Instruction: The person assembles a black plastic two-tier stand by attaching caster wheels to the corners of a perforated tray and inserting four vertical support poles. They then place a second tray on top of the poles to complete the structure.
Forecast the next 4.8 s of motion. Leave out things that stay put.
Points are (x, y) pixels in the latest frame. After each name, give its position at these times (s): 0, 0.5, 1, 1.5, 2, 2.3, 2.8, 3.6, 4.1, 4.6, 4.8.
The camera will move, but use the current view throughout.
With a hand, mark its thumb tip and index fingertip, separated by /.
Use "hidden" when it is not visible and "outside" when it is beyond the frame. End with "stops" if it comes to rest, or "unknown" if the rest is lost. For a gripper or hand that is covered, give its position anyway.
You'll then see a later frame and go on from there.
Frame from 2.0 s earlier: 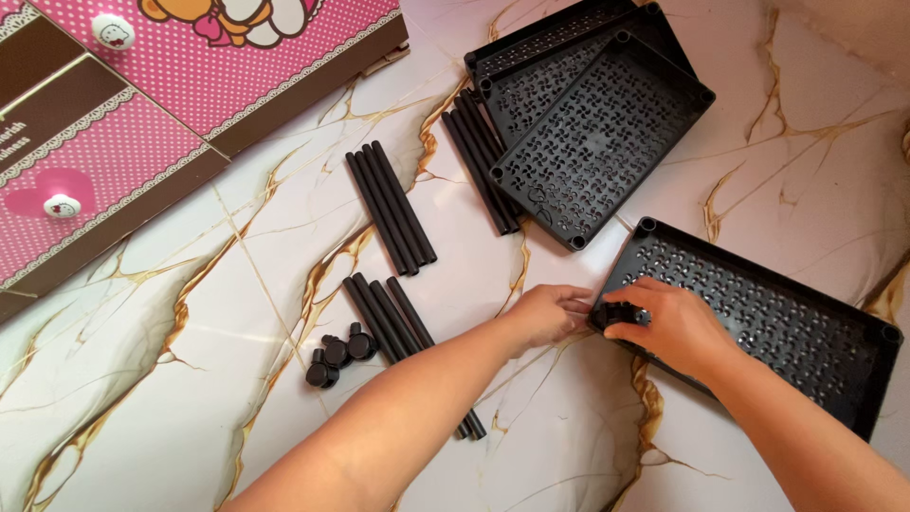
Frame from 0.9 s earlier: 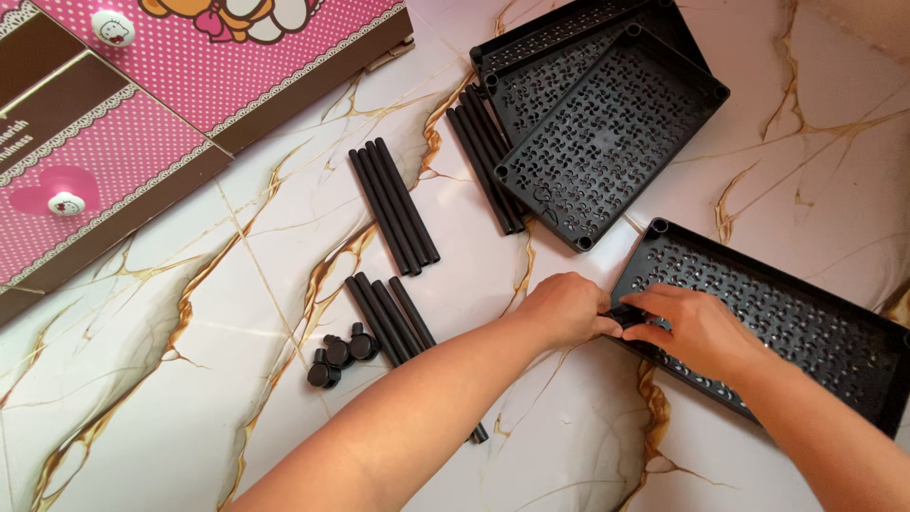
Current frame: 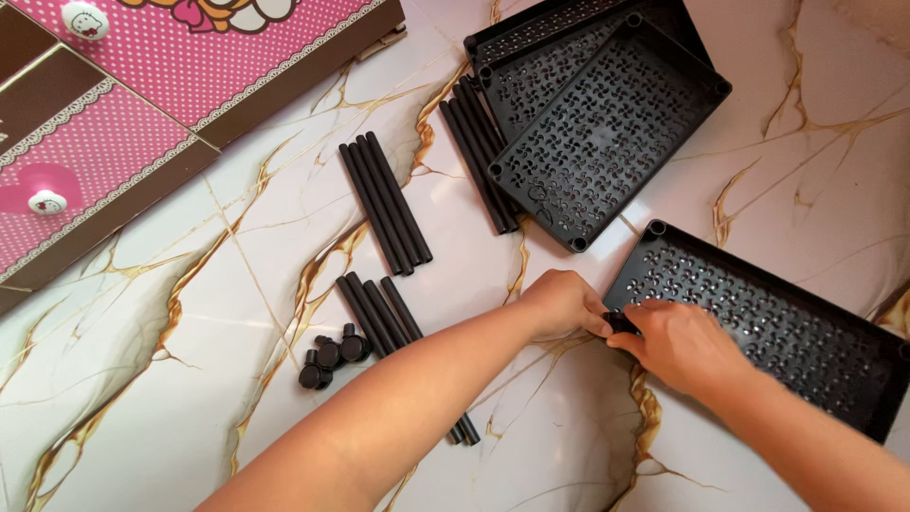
black perforated tray: (754, 341) (754, 340) (759, 368) (762, 381) stops
black caster wheel: (620, 321) (615, 320) (618, 332) (619, 352) stops
black caster wheel: (354, 346) (354, 346) (354, 346) (354, 346) (354, 346) (354, 346) (374, 335) (410, 315) (525, 283) (608, 273) (632, 258)
left hand: (601, 337)/(601, 321) (602, 337)/(600, 311) (590, 329)/(601, 315) (567, 322)/(579, 290) (501, 285)/(509, 255) (382, 316)/(389, 292) (351, 368)/(376, 327) (411, 313)/(391, 283) (503, 281)/(496, 250) (571, 261)/(581, 243) (587, 256)/(594, 237)
right hand: (613, 344)/(633, 323) (610, 341)/(619, 314) (609, 348)/(637, 340) (650, 367)/(651, 287) (575, 359)/(566, 304) (513, 348)/(507, 307) (489, 358)/(478, 321) (431, 358)/(430, 310) (510, 312)/(514, 259) (613, 297)/(621, 246) (643, 282)/(643, 245)

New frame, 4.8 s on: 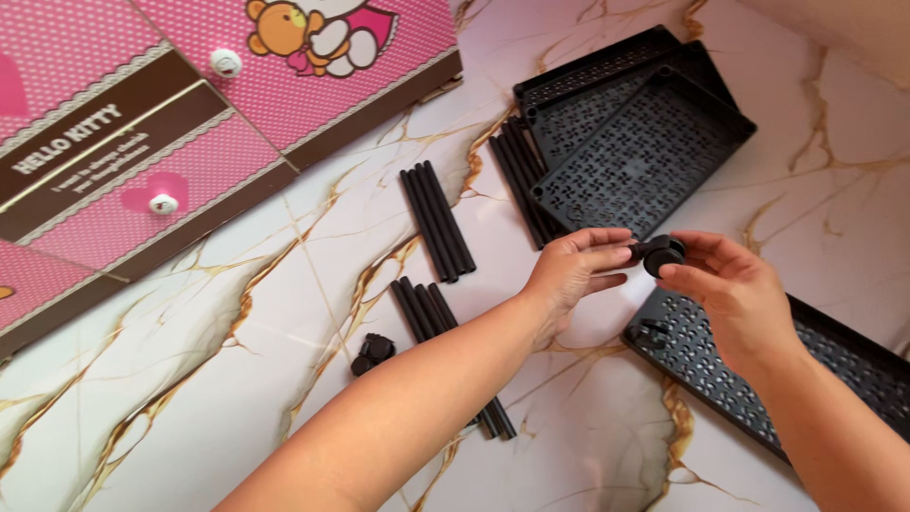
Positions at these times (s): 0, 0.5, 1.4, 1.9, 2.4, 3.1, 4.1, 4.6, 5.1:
black perforated tray: (775, 377) (791, 365) (805, 392) (795, 386) (794, 381) (789, 382) (787, 376) (787, 377) (800, 374)
black caster wheel: (661, 255) (736, 269) (712, 288) (678, 285) (678, 283) (678, 286) (675, 285) (681, 288) (677, 292)
left hand: (622, 251)/(628, 238) (663, 365)/(660, 314) (662, 366)/(643, 349) (640, 350)/(641, 315) (634, 362)/(643, 314) (670, 280)/(665, 272) (659, 284)/(655, 291) (665, 287)/(659, 294) (652, 292)/(659, 296)
right hand: (671, 271)/(671, 243) (740, 281)/(746, 251) (717, 306)/(723, 276) (679, 301)/(688, 277) (677, 302)/(688, 272) (668, 300)/(683, 266) (671, 296)/(672, 268) (674, 297)/(678, 267) (676, 303)/(683, 276)

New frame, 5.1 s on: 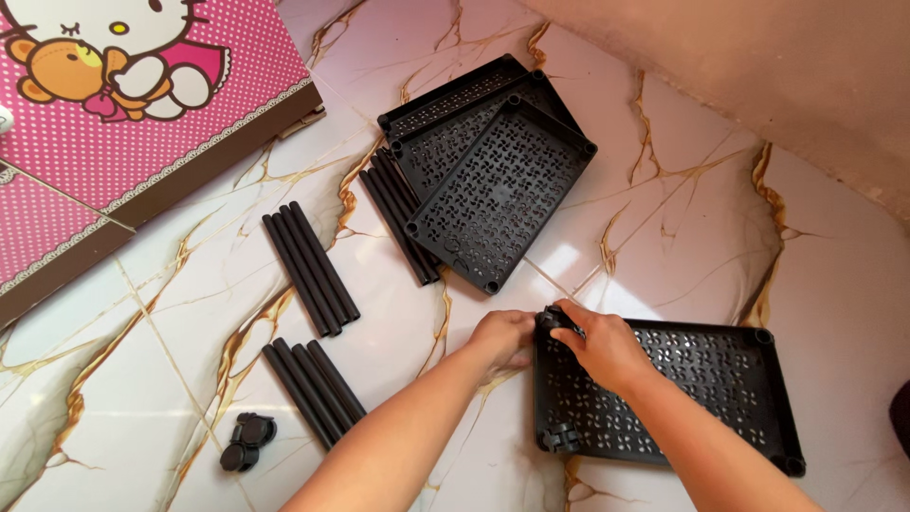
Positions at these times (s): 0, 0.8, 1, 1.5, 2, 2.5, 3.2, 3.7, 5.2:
black perforated tray: (664, 391) (670, 394) (668, 391) (662, 372) (673, 380) (680, 374) (671, 369) (675, 374) (671, 362)
black caster wheel: (555, 319) (536, 330) (530, 329) (525, 321) (538, 342) (533, 349) (526, 332) (527, 337) (561, 303)
left hand: (535, 319)/(542, 319) (547, 390)/(536, 322) (547, 392)/(536, 323) (545, 390)/(530, 322) (562, 402)/(537, 327) (557, 368)/(536, 315) (548, 361)/(538, 317) (557, 371)/(542, 355) (558, 366)/(543, 339)
right hand: (555, 331)/(558, 302) (554, 335)/(549, 308) (554, 332)/(550, 307) (540, 327)/(559, 324) (545, 327)/(578, 335) (573, 347)/(556, 308) (536, 316)/(562, 329) (556, 345)/(558, 306) (571, 336)/(583, 310)

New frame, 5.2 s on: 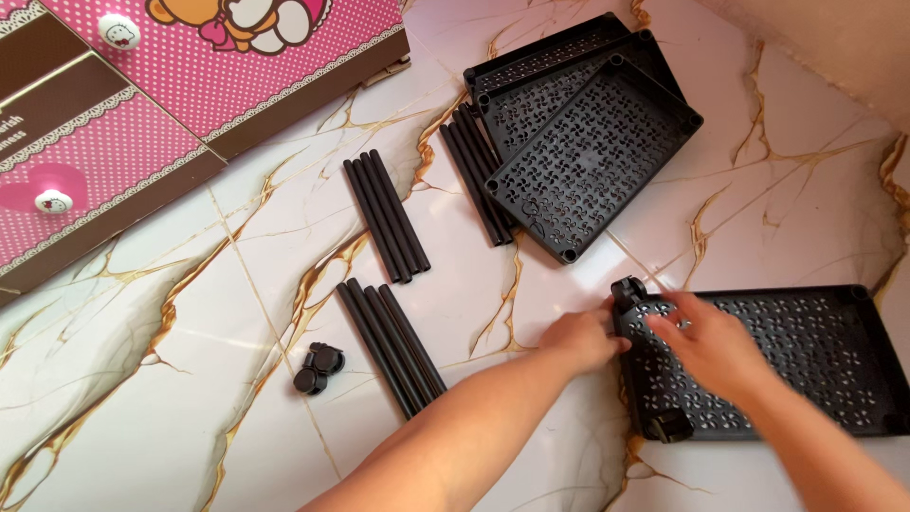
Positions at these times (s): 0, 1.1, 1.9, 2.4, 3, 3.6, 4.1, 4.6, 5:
black perforated tray: (761, 363) (783, 380) (789, 375) (782, 376) (777, 373) (760, 345) (754, 340) (765, 378) (721, 374)
black caster wheel: (670, 424) (653, 407) (637, 389) (628, 380) (635, 382) (624, 376) (628, 384) (622, 376) (551, 351)
left hand: (629, 349)/(614, 321) (613, 420)/(629, 384) (612, 392)/(623, 375) (603, 376)/(624, 363) (599, 370)/(620, 356) (597, 374)/(615, 359) (601, 365)/(611, 362) (596, 354)/(604, 353) (554, 344)/(572, 334)
right hand: (651, 320)/(664, 296) (653, 431)/(647, 383) (622, 397)/(661, 402) (633, 367)/(658, 401) (639, 405)/(614, 361) (623, 396)/(620, 353) (635, 402)/(613, 360) (631, 404)/(613, 346) (823, 393)/(855, 377)

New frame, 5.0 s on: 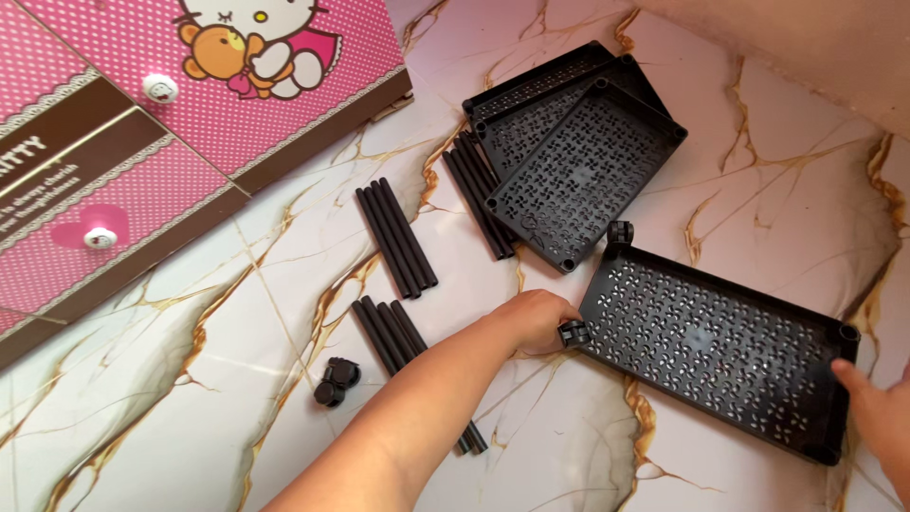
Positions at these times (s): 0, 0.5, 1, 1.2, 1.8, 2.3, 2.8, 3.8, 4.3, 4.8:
black perforated tray: (711, 348) (690, 342) (687, 340) (543, 340) (543, 340) (543, 340) (543, 340) (673, 327) (658, 329) (675, 326)
black caster wheel: (341, 373) (341, 373) (341, 373) (346, 373) (361, 375) (374, 354) (437, 292) (824, 298) (815, 317) (790, 332)
left hand: (561, 340)/(578, 330) (555, 367)/(560, 332) (570, 361)/(556, 314) (510, 292)/(501, 264) (362, 398)/(354, 366) (375, 370)/(364, 348) (433, 323)/(402, 298) (666, 398)/(672, 391) (624, 389)/(620, 396) (672, 387)/(682, 351)
right hand: (829, 375)/(860, 358) (797, 378)/(827, 356) (765, 359)/(827, 328) (685, 334)/(717, 286) (449, 365)/(433, 342) (420, 373)/(410, 342) (440, 308)/(440, 280) (833, 319)/(823, 281) (821, 338)/(810, 304) (825, 343)/(800, 317)

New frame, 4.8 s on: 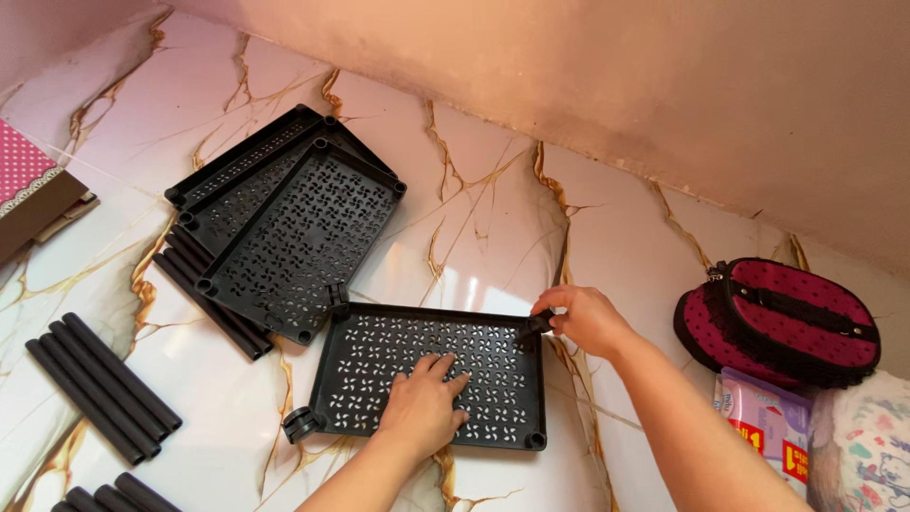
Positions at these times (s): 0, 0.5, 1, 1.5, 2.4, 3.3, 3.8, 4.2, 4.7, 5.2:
black caster wheel: (537, 323) (539, 315) (559, 302) (540, 307) (535, 309) (547, 309) (546, 313) stops
left hand: (464, 420)/(464, 380) (457, 425)/(466, 377) (468, 426)/(475, 377) (461, 424)/(468, 377) (463, 424)/(469, 378) (474, 388)/(469, 388) (501, 416)/(508, 309) stops
right hand: (556, 326)/(535, 311) (541, 333)/(535, 298) (554, 318)/(555, 286) (537, 322)/(537, 294) (539, 322)/(535, 298) (559, 324)/(541, 303) (560, 327)/(540, 303) (555, 329)/(549, 304) (551, 332)/(548, 308) (548, 332)/(546, 311)

